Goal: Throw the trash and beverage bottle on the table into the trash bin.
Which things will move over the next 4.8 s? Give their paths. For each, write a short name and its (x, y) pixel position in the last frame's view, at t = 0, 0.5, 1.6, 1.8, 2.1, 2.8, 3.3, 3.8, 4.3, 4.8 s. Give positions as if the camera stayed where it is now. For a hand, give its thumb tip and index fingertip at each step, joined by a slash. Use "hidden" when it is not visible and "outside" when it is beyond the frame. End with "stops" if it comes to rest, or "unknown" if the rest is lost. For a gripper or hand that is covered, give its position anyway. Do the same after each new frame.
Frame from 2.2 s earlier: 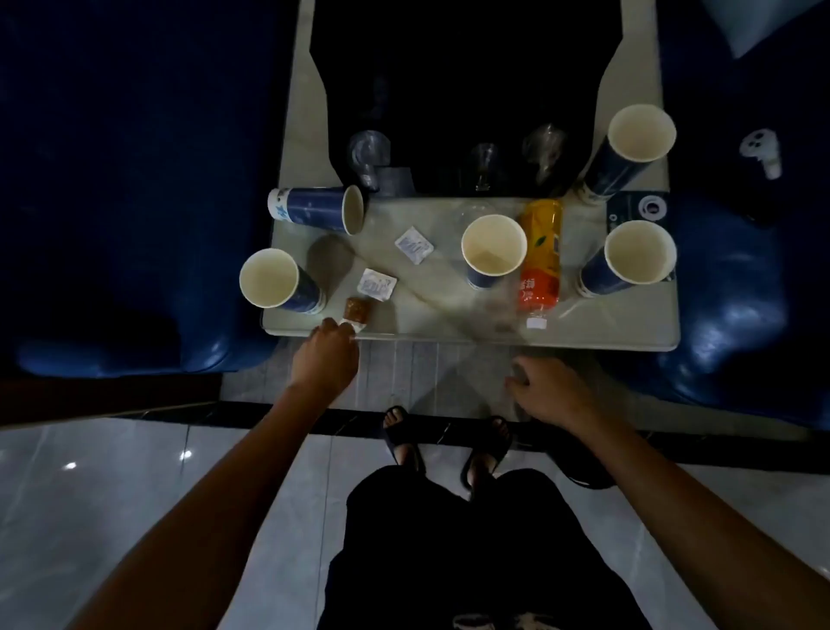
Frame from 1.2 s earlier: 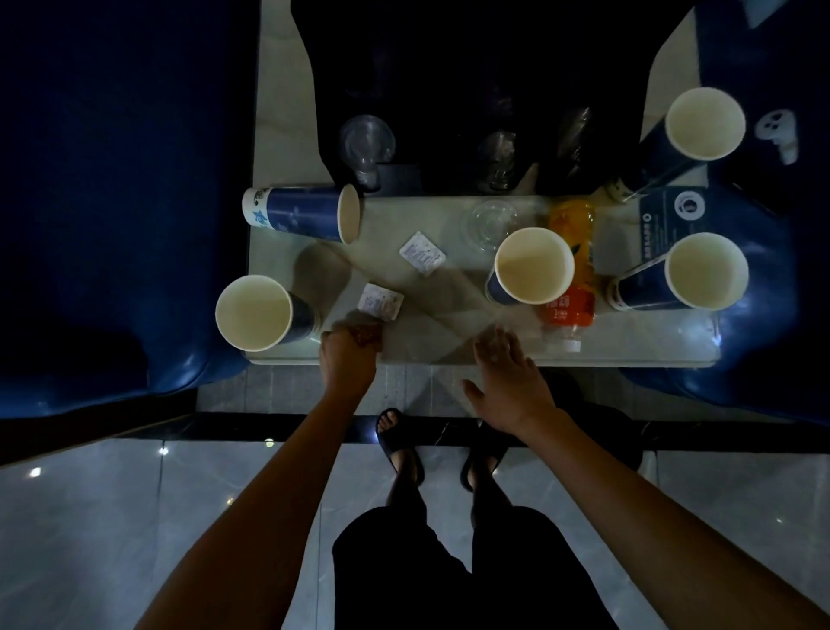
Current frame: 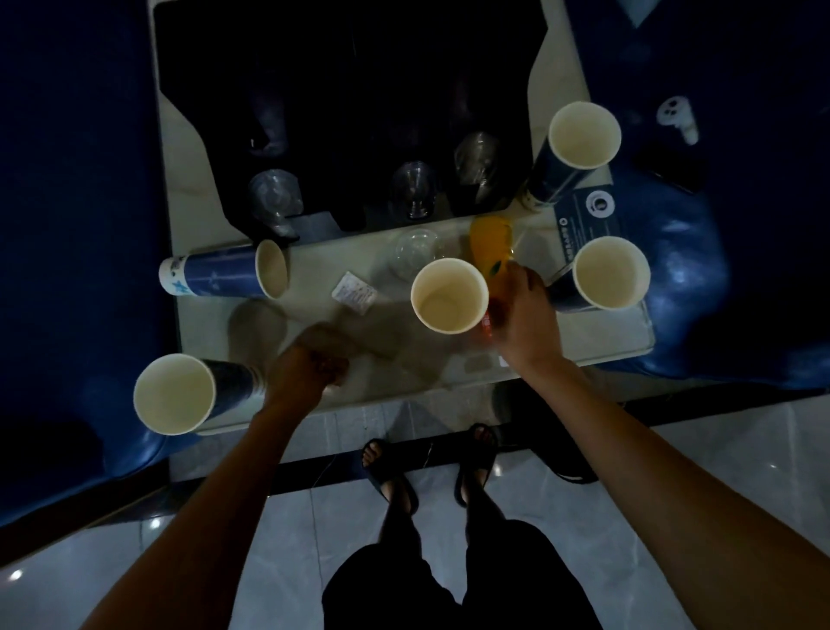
brown snack wrapper: (335, 369) (341, 309) (333, 305) (354, 338) (477, 386) (641, 474) (591, 443) (574, 422) (610, 448) hidden
small white packet: hidden hidden (336, 329) (358, 362) (459, 398) (599, 480) (565, 449) (564, 418) (555, 415) (555, 415)
small white packet: (354, 292) (356, 292) (346, 300) (371, 324) (472, 361) (625, 464) (580, 439) (566, 417) (555, 415) (555, 415)
orange beverage bottle: (493, 266) (494, 278) (490, 322) (494, 339) (550, 386) (654, 554) (563, 493) (548, 450) (552, 422) (552, 422)
left hand: (339, 370)/(337, 365) (353, 312)/(354, 306) (338, 302)/(346, 297) (356, 341)/(364, 332) (485, 391)/(486, 380) (630, 473)/(651, 480) (592, 443)/(590, 446) (577, 431)/(571, 424) (597, 454)/(598, 424) (653, 495)/(651, 435)
right hand: (482, 317)/(504, 273) (482, 303)/(501, 284) (478, 333)/(508, 311) (488, 355)/(514, 332) (590, 439)/(612, 395) (682, 571)/(745, 579) (604, 491)/(617, 498) (580, 446)/(587, 458) (605, 478)/(627, 485) (730, 540)/(783, 534)

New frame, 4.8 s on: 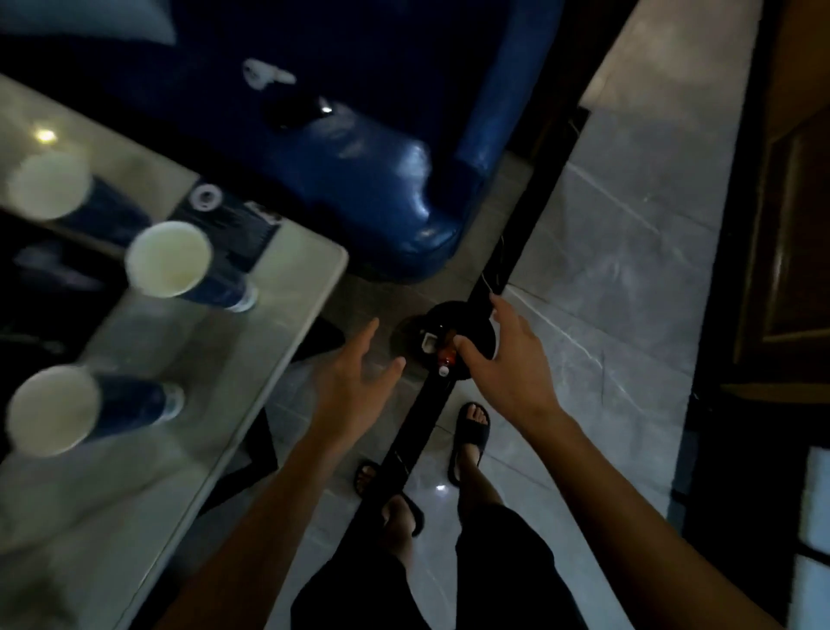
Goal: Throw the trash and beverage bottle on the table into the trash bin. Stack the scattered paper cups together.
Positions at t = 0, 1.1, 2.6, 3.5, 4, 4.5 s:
left hand: (400, 361)/(370, 321) outside outside outside outside (26, 621)/outside
right hand: (460, 337)/(492, 294) (259, 581)/(238, 523) outside outside outside outside

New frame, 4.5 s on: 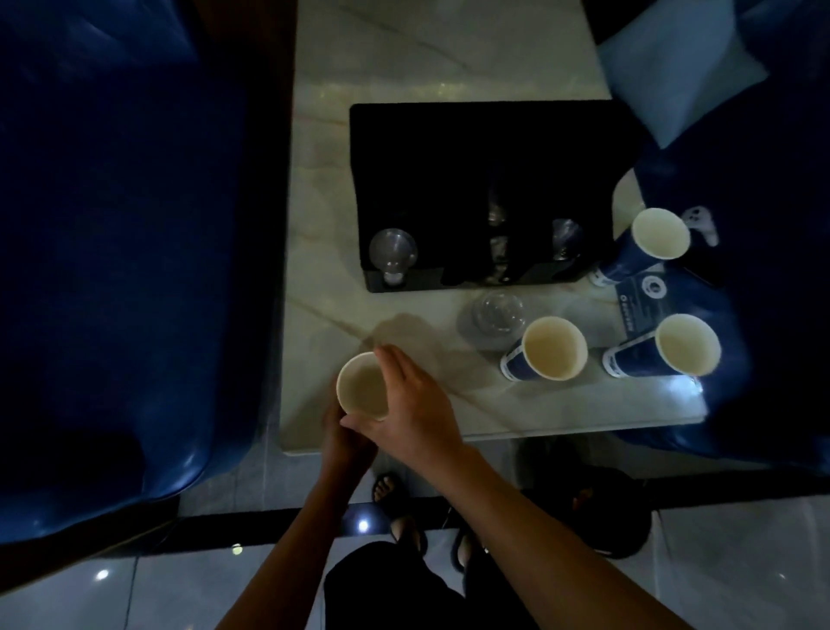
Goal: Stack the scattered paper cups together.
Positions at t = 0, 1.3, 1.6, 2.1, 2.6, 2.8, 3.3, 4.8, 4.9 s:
blue paper cup: (367, 386) (490, 383) (508, 380) (539, 373) (556, 360) (551, 359) hidden (477, 378) (475, 386)
blue paper cup: (357, 405) (477, 403) (479, 408) (519, 387) (534, 374) (533, 372) (506, 380) (464, 390) (464, 396)
blue paper cup: (545, 351) (575, 382) (515, 388) (541, 370) (558, 359) (553, 354) hidden (476, 374) (473, 382)
blue paper cup: (667, 348) (667, 348) (667, 348) (661, 343) (647, 339) (664, 303) (550, 356) (475, 366) (475, 374)
blue paper cup: (643, 244) (643, 244) (643, 244) (643, 244) (643, 244) (643, 244) (643, 244) (665, 288) (602, 323)
left hand: (394, 411)/(373, 378) (526, 416)/(491, 370) (519, 413)/(491, 385) (551, 409)/(522, 352) (559, 398)/(534, 340) (562, 395)/(534, 338) (552, 393)/(524, 364) (497, 414)/(454, 365) (497, 416)/(456, 365)
right hand: (343, 418)/(380, 343) (573, 412)/(598, 349) (499, 418)/(544, 355) (663, 332)/(714, 311) (670, 332)/(707, 321) (770, 297)/(745, 294) (573, 379)/(605, 311) (742, 273)/(720, 275) (682, 305)/(665, 291)

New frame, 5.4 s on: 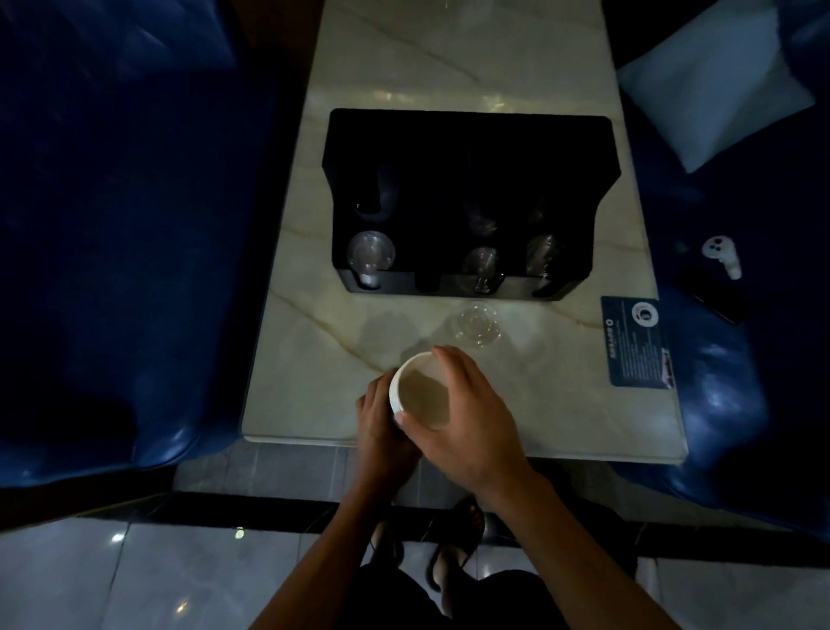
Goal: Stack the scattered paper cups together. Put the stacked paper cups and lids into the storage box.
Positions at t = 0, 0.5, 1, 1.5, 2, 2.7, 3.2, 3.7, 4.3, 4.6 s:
blue paper cup: (402, 379) (376, 361) (339, 81) (332, 111) (347, 144) (365, 184) stops
blue paper cup: (399, 414) (365, 375) (310, 111) (340, 141) (352, 166) (366, 195) stops
blue paper cup: (408, 375) (382, 358) (345, 77) (333, 105) (347, 139) (365, 181) stops
blue paper cup: (418, 370) (390, 355) (355, 74) (336, 100) (349, 135) (365, 176) stops
blue paper cup: (424, 388) (408, 351) (383, 71) (350, 90) (357, 148) (367, 153) stops
clear plastic lid: (476, 325) (476, 325) (476, 325) (476, 325) (476, 325) (476, 325) (478, 325) (469, 325) (398, 266) (365, 238)
left hand: (431, 414)/(410, 376) (394, 404)/(361, 340) (335, 317)/(285, 256) (329, 382)/(310, 313) (328, 381)/(309, 314) (325, 384)/(311, 317) (323, 387)/(313, 317) (323, 387)/(315, 316) (323, 384)/(311, 314) (326, 381)/(311, 313)
right hand: (393, 415)/(429, 346) (369, 380)/(401, 310) (332, 102)/(385, 12) (334, 127)/(346, 52) (351, 182)/(348, 118) (411, 136)/(444, 91) (458, 329)/(499, 308) (446, 332)/(483, 302) (369, 279)/(397, 229) (346, 257)/(357, 196)

